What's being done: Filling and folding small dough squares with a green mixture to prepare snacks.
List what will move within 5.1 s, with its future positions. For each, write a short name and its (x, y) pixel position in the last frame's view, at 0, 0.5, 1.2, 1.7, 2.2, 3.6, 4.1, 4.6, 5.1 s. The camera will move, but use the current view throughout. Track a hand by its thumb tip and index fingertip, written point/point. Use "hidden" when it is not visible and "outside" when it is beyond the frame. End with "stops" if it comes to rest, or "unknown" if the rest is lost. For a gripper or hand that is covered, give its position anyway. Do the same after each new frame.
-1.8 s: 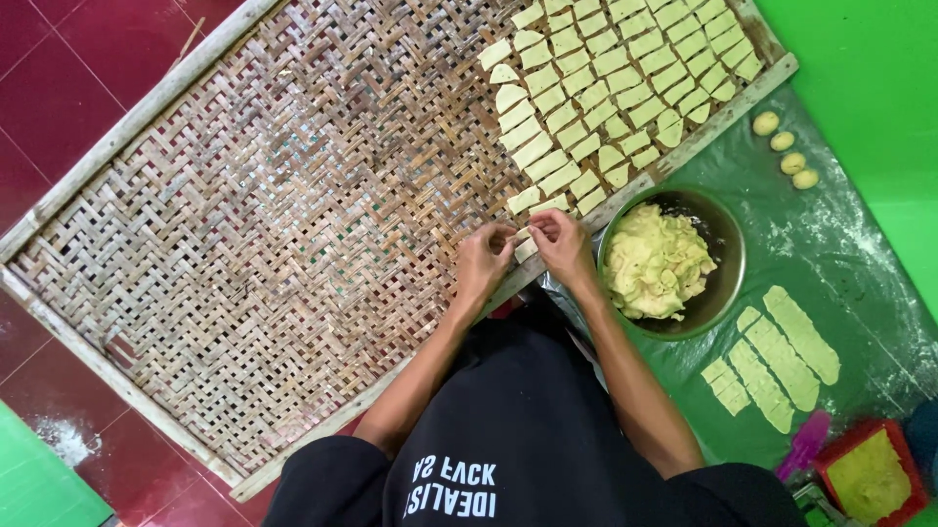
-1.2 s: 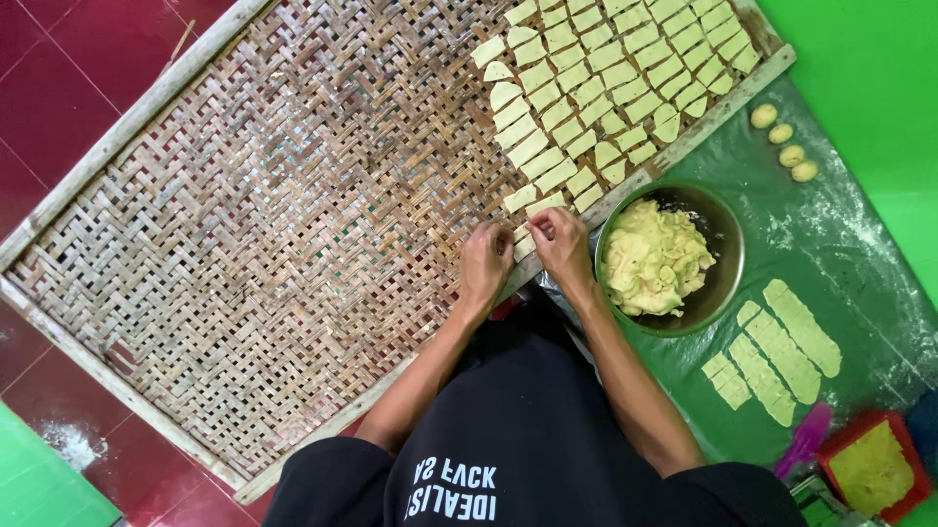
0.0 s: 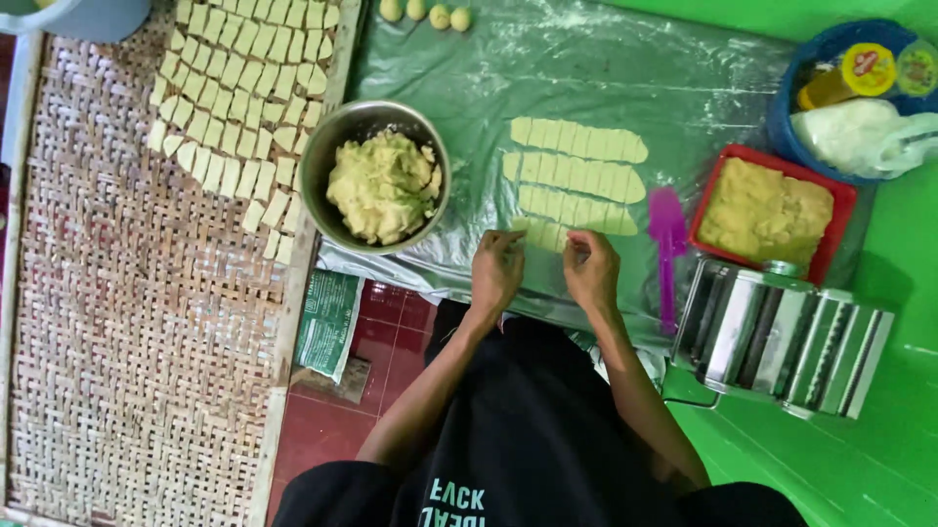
small pale yellow dough piece: (564, 240) (564, 240) (583, 238) (581, 234) (528, 254) (282, 246) (274, 232) (273, 231) (241, 228)
small pale yellow dough piece: (520, 227) (520, 227) (540, 229) (542, 227) (485, 264) hidden hidden hidden (232, 238)
left hand: (520, 250)/(525, 237) (535, 226)/(535, 210) (534, 223)/(533, 223) (534, 220)/(538, 207) (475, 250)/(479, 234) (288, 260)/(292, 259) (266, 231)/(270, 233) (268, 235)/(274, 238) (227, 240)/(208, 227)
right hand: (570, 246)/(570, 237) (586, 240)/(592, 231) (582, 238)/(589, 231) (581, 239)/(586, 233) (538, 253)/(534, 245) (293, 237)/(291, 233) (271, 213)/(269, 209) (273, 214)/(265, 210) (246, 224)/(243, 221)

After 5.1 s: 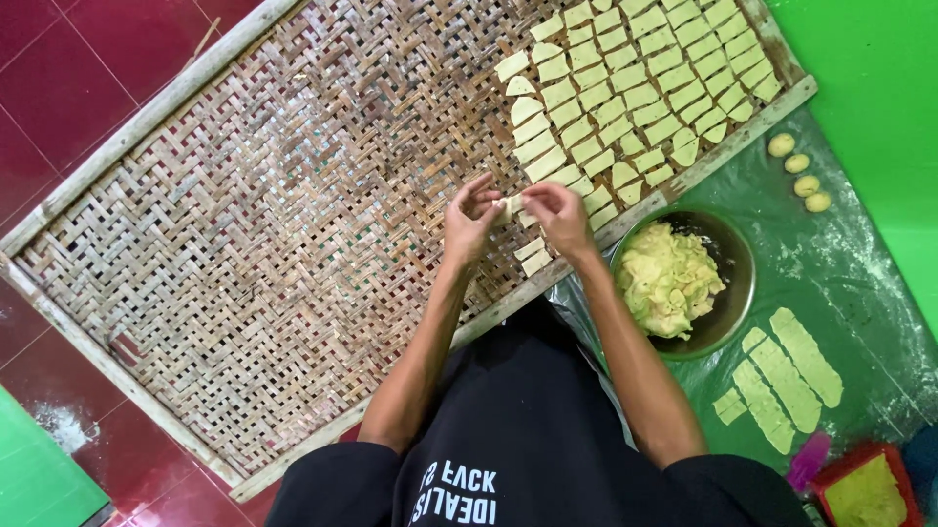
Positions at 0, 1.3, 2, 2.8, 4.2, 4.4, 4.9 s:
small pale yellow dough piece: (509, 206) (507, 200) (499, 182) stops
small pale yellow dough piece: (733, 411) (733, 411) (733, 411) (724, 411) (730, 411) (688, 376) (568, 264)
small pale yellow dough piece: (725, 403) (725, 403) (725, 403) (725, 403) (688, 396) (667, 390) hidden
left hand: (506, 207)/(490, 173) (494, 193)/(491, 179) (509, 243)/(508, 233) (728, 416)/(733, 407) (701, 389)/(703, 384) (685, 382)/(687, 378) (556, 274)/(552, 266)
right hand: (525, 203)/(523, 196) (517, 182)/(516, 179) (570, 296)/(570, 279) (731, 421)/(743, 417) (741, 413)/(743, 402) (706, 378)/(703, 367) (582, 262)/(579, 252)

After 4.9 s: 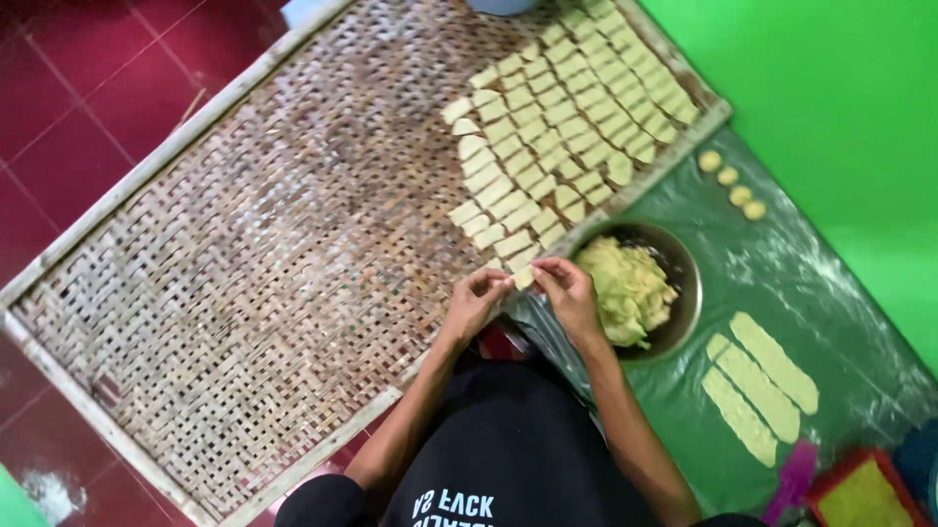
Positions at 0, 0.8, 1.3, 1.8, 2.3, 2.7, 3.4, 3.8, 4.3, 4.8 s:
small pale yellow dough piece: (523, 277) (451, 204) stops
small pale yellow dough piece: hidden hidden hidden (428, 210) (451, 211) (450, 190) stops
left hand: (513, 285)/(510, 280) (439, 211)/(439, 212) (439, 212)/(438, 213) (434, 211)/(429, 198) (444, 210)/(438, 208) (442, 202)/(442, 196) (437, 200)/(435, 194) (431, 200)/(426, 193) (564, 332)/(569, 328) (669, 424)/(677, 424)
right hand: (534, 273)/(532, 265) (465, 201)/(466, 197) (465, 201)/(467, 199) (461, 206)/(462, 203) (463, 214)/(461, 206) (463, 184)/(463, 176) (460, 181)/(460, 179) (508, 251)/(507, 244) (612, 333)/(611, 325) (743, 443)/(749, 437)

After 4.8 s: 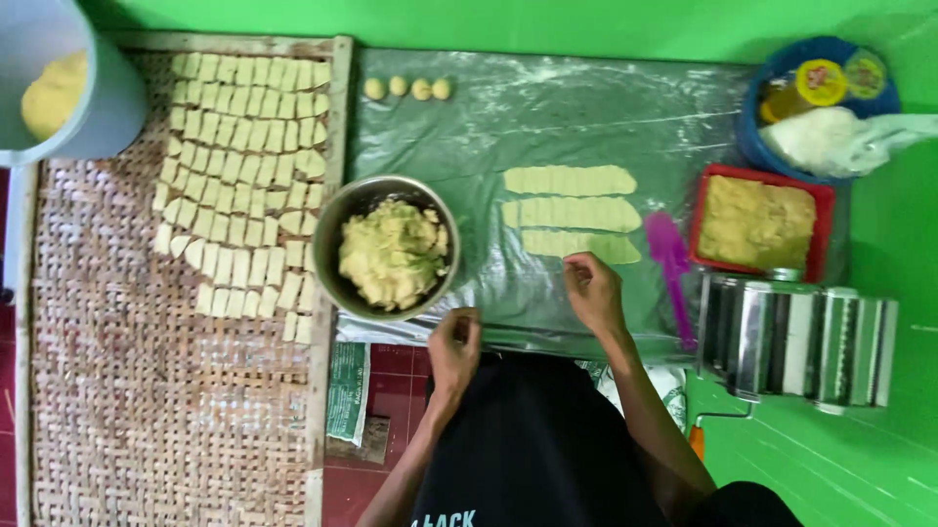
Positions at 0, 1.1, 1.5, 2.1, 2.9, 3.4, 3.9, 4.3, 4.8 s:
rounded pale yellow dough piece: (630, 252) (636, 252) (636, 255) (642, 259) (474, 297) (289, 329) (169, 309) (176, 304) (179, 301)
small pale yellow dough piece: (614, 249) hidden hidden (637, 255) (462, 327) hidden hidden hidden hidden
left hand: (475, 321)/(479, 316) (632, 244)/(625, 235) (637, 243)/(629, 240) (638, 245)/(646, 229) (464, 310)/(468, 302) (276, 341)/(282, 338) (155, 319)/(175, 326) stops
right hand: (567, 272)/(565, 263) (643, 262)/(650, 259) (644, 263)/(649, 259) (652, 261)/(655, 255) (480, 298)/(469, 285) (291, 327)/(283, 321) (166, 302)/(166, 293) (179, 297)/(171, 296) (187, 290)/(180, 288)

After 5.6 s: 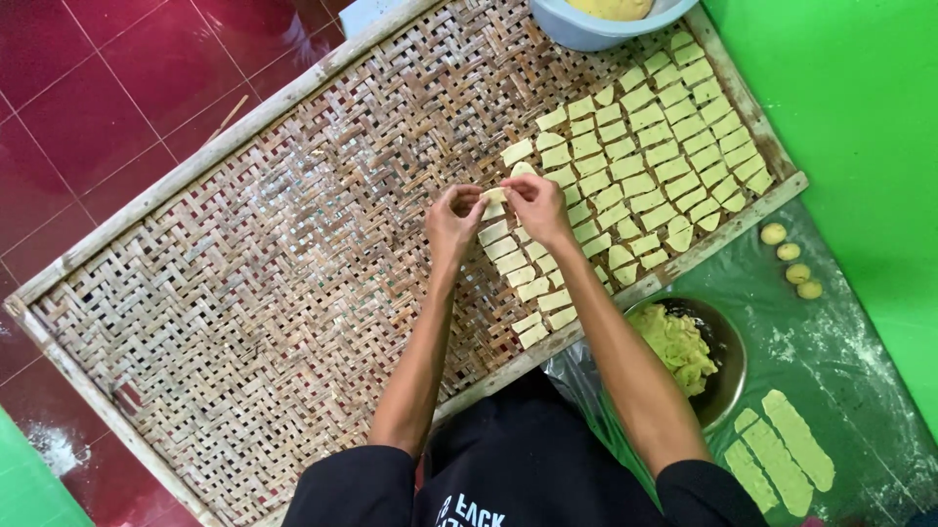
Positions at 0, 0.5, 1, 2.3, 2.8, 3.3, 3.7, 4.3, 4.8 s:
small pale yellow dough piece: (765, 501) (765, 501) (765, 501) (765, 501) (756, 491) (765, 496) outside (738, 492) (611, 339)
left hand: (488, 200)/(478, 189) (480, 201)/(477, 197) (473, 203)/(471, 196) outside/(721, 526) outside/(702, 525) (692, 522)/(696, 514) outside (728, 498)/(718, 477) (603, 341)/(593, 329)
right hand: (505, 195)/(502, 185) (500, 188)/(504, 184) (505, 192)/(505, 188) (767, 511)/(776, 511) (763, 488)/(766, 492) (770, 499)/(774, 498) outside (745, 501)/(751, 492) (619, 344)/(625, 333)

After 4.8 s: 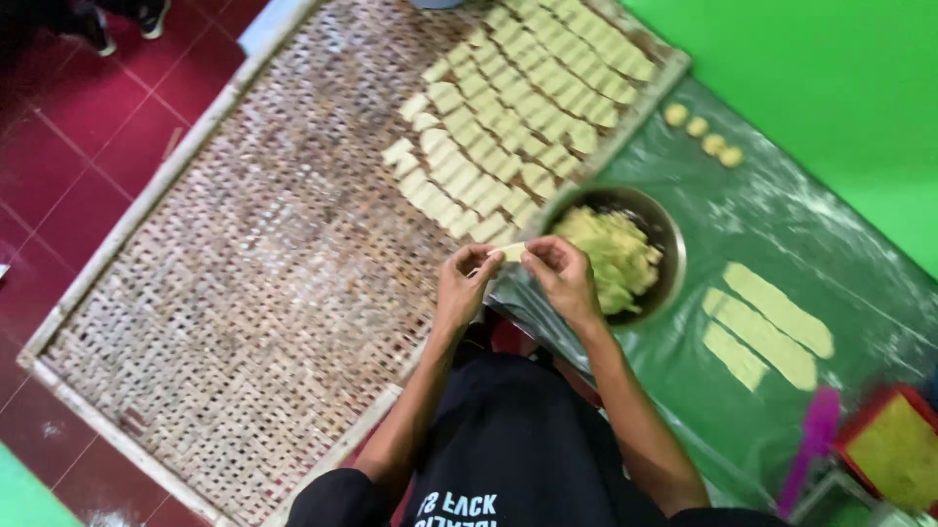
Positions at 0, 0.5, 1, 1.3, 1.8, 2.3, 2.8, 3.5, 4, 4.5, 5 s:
small pale yellow dough piece: (510, 253) (411, 145) (392, 133) (389, 133) stops
small pale yellow dough piece: (753, 375) (753, 375) (753, 375) (753, 375) (753, 375) (753, 375) (753, 375) (756, 397) (756, 396) (739, 421) (604, 372)
small pale yellow dough piece: (742, 363) (742, 363) (742, 363) (742, 363) (742, 363) (742, 363) (742, 363) (742, 363) (741, 405) (629, 403) (578, 402)
left hand: (501, 256)/(496, 251) (399, 148)/(397, 151) (385, 139)/(381, 136) (382, 142)/(377, 139) (407, 191)/(408, 184) (663, 373)/(671, 370) (742, 386)/(758, 374) (750, 382)/(744, 377) (752, 412)/(757, 411) (643, 401)/(654, 391) (597, 393)/(595, 380)
right hand: (522, 258)/(527, 248) (425, 148)/(426, 141) (410, 130)/(408, 128) (405, 130)/(404, 127) (513, 263)/(511, 256) (721, 378)/(725, 370) (758, 398)/(772, 390) (766, 394)/(776, 392) (762, 390)/(769, 391) (756, 430)/(761, 422) (610, 377)/(614, 361)

